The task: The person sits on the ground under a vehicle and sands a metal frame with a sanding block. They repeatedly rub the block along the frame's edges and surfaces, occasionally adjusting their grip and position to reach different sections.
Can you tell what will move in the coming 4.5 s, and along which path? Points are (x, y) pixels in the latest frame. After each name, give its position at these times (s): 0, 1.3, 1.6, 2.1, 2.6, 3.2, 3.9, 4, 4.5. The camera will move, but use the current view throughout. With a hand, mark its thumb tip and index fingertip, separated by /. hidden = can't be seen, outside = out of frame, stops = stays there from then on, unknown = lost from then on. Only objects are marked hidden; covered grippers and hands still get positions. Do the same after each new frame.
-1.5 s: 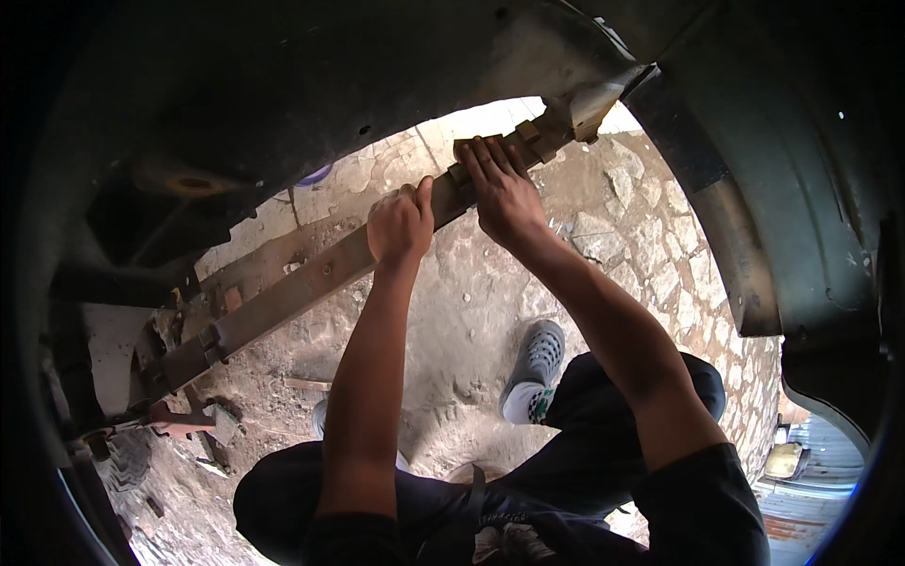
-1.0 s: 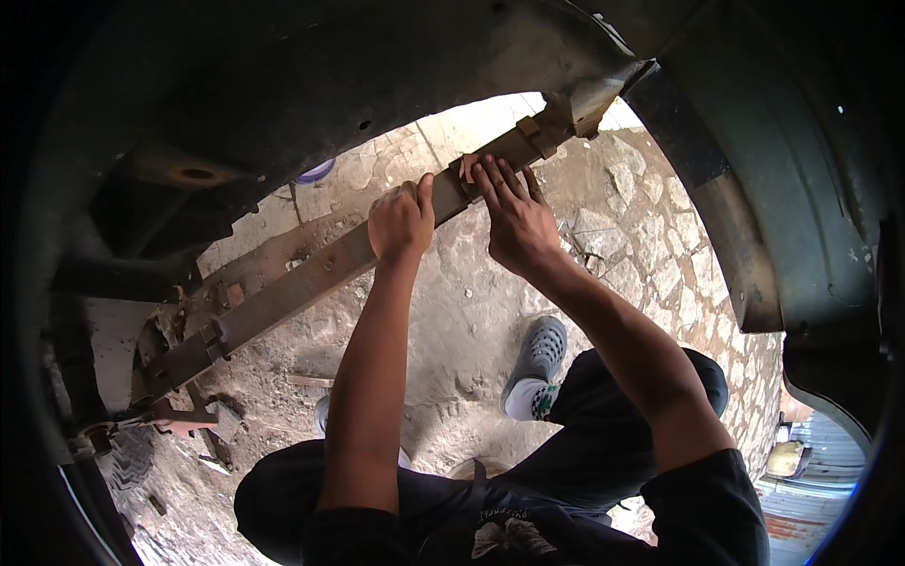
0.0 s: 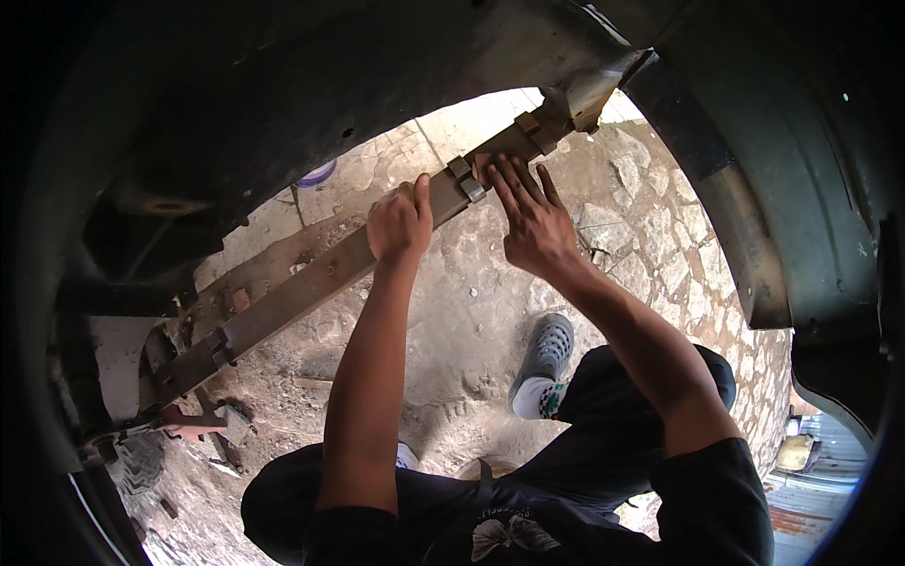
folded reddish-brown sandpaper: (485, 168) (497, 128) (497, 149) (485, 136) (480, 167) (492, 129) (508, 201) (537, 230) (562, 241)
left hand: (424, 174)/(409, 200) (429, 173)/(416, 197) (424, 175)/(413, 196) (429, 174)/(417, 199) (422, 176)/(412, 199) (422, 169)/(417, 195) (410, 170)/(406, 191) (408, 169)/(408, 181) (562, 251)/(569, 228)
right hand: (518, 215)/(493, 160) (529, 166)/(493, 129) (541, 189)/(498, 144) (510, 174)/(478, 136) (517, 210)/(488, 168) (512, 175)/(485, 131) (523, 208)/(499, 196) (545, 237)/(522, 230) (573, 255)/(560, 242)

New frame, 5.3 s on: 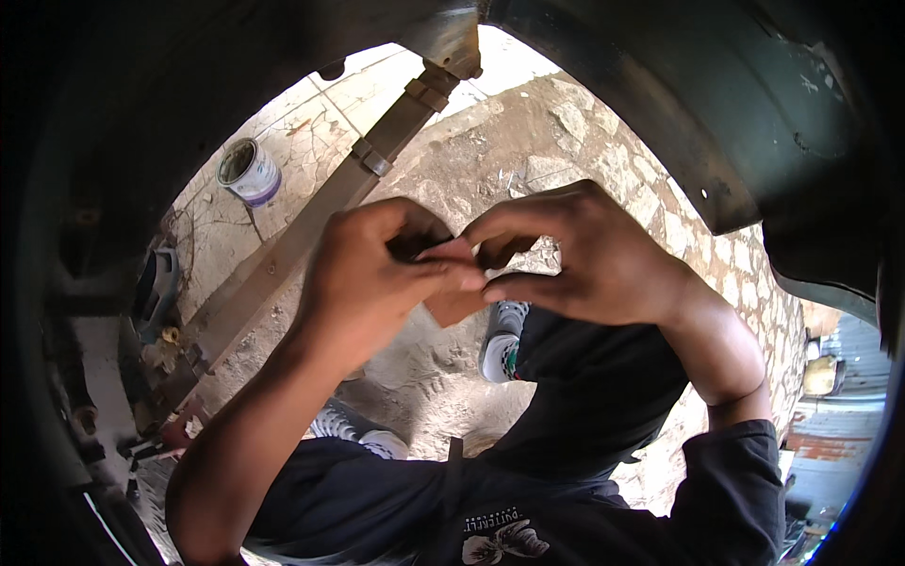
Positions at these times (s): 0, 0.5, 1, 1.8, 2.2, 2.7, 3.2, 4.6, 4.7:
folded reddish-brown sandpaper: (455, 280) (382, 234) (341, 155) (379, 152) (399, 156) (407, 146) (386, 160) (361, 163) (420, 100)
left hand: (467, 283)/(447, 250) (402, 252)/(370, 230) (315, 155)/(335, 147) (372, 166)/(369, 154) (385, 167)/(386, 170) (374, 159)/(385, 140) (351, 138)/(373, 143) (347, 194)/(324, 215) (365, 225)/(347, 234)
right hand: (492, 293)/(481, 252) (416, 269)/(404, 227) (373, 165)/(364, 124) (386, 137)/(383, 112) (418, 161)/(418, 147) (415, 142)/(415, 132) (435, 140)/(398, 133) (363, 145)/(370, 168) (419, 85)/(416, 115)

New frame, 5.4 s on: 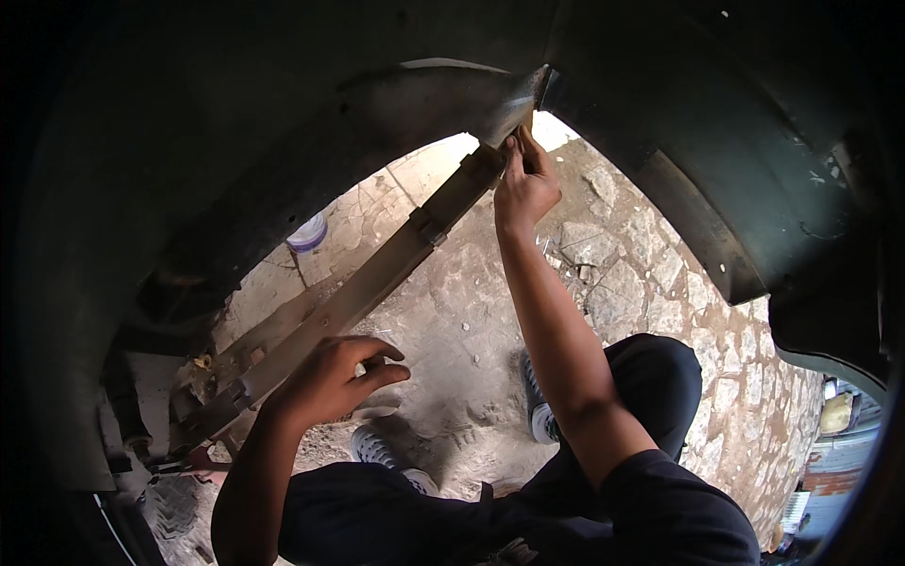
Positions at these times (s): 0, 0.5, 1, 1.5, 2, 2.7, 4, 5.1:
left hand: (406, 376)/(396, 364) (409, 471)/(397, 423) (399, 451)/(387, 414) (411, 457)/(393, 412) (411, 463)/(404, 409) (424, 482)/(396, 390) (412, 445)/(406, 408) (407, 455)/(404, 418)
right hand: (514, 138)/(522, 125) (518, 134)/(525, 125) (522, 127)/(521, 125) (520, 126)/(525, 122) (525, 119)/(521, 118) (530, 131)/(529, 129) (516, 135)/(519, 133) (512, 139)/(516, 139)

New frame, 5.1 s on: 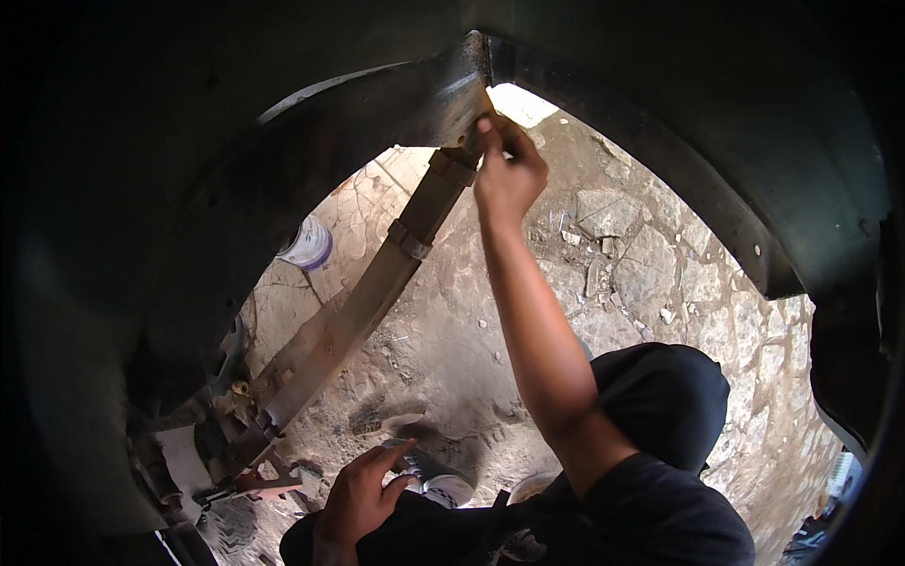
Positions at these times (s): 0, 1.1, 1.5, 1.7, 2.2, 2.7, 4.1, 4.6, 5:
folded reddish-brown sandpaper: (479, 126) (480, 119) (487, 117) (493, 109) (485, 124) (491, 120) (448, 182) (482, 129) (457, 169)
left hand: (414, 477)/(410, 440) (414, 474)/(407, 430) (410, 473)/(399, 431) (408, 468)/(393, 428) (401, 464)/(390, 429) (406, 476)/(400, 436) (411, 461)/(399, 428) (430, 462)/(421, 429) (430, 464)/(416, 426)
right hand: (486, 122)/(494, 120) (487, 111)/(496, 109) (492, 108)/(496, 109) (494, 99)/(498, 101) (492, 113)/(496, 113) (500, 110)/(503, 113) (454, 179)/(461, 176) (489, 128)/(498, 123) (459, 167)/(462, 156)

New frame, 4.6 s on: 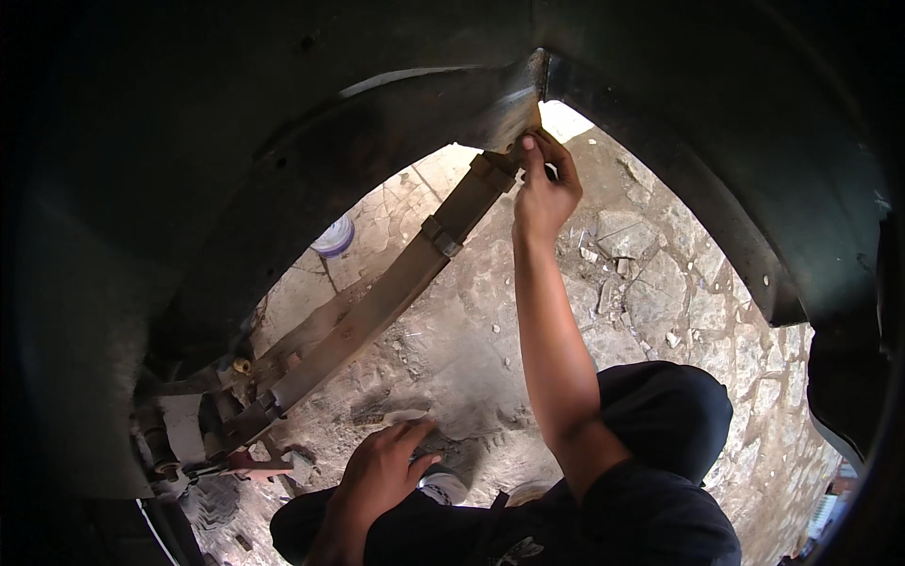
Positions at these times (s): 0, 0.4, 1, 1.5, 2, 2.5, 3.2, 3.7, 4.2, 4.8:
folded reddish-brown sandpaper: (523, 140) (496, 176) (524, 129) (550, 135) (425, 197) (349, 348) (350, 343) (352, 366) (326, 385) (297, 377)
left hand: (438, 457)/(432, 423) (438, 459)/(427, 420) (435, 458)/(427, 419) (429, 460)/(419, 423) (400, 416)/(389, 387) (353, 370)/(350, 345) (351, 366)/(336, 341) (343, 377)/(342, 350) (288, 398)/(299, 367) (293, 376)/(304, 361)
right hand: (531, 140)/(538, 137) (499, 174)/(502, 164) (530, 126)/(538, 120) (549, 134)/(561, 123) (427, 202)/(432, 187) (355, 342)/(349, 327) (353, 355)/(347, 332) (366, 363)/(358, 352) (360, 387)/(339, 369) (329, 386)/(326, 370)

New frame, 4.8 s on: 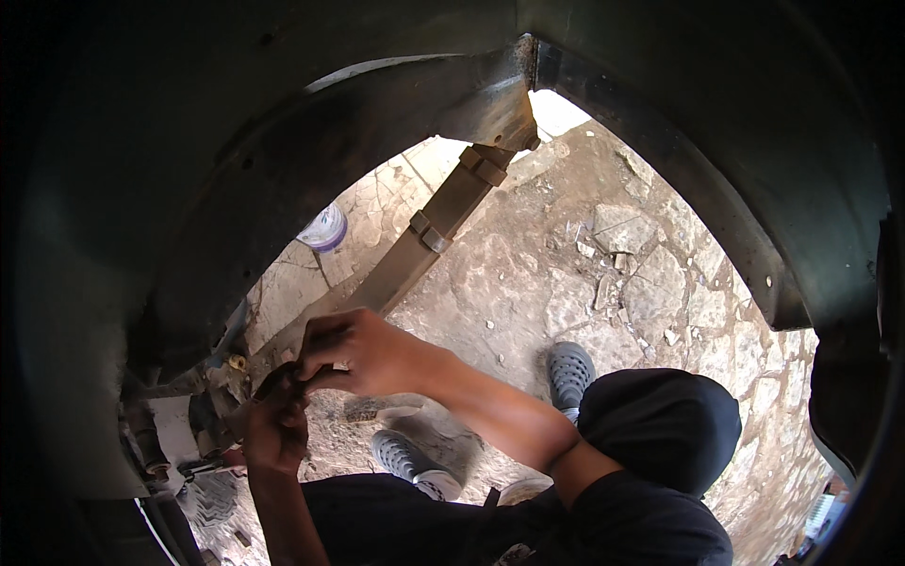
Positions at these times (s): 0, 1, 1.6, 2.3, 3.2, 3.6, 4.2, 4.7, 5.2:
folded reddish-brown sandpaper: (283, 378) (513, 125) (511, 134) (509, 130) (519, 121) (516, 130) (521, 127) (342, 285) (312, 337)
left hand: (280, 377)/(292, 361) (336, 407)/(345, 388) (346, 405)/(354, 386) (354, 401)/(360, 382) (344, 399)/(350, 383) (352, 415)/(358, 394) (330, 426)/(337, 409) (333, 390)/(336, 369) (300, 352)/(296, 354)
right hand: (313, 388)/(311, 372) (515, 128)/(529, 111) (512, 142)/(525, 126) (506, 137)/(517, 127) (525, 123)/(532, 122) (522, 127)/(530, 132) (527, 116)/(535, 114) (357, 273)/(352, 274) (326, 339)/(326, 334)

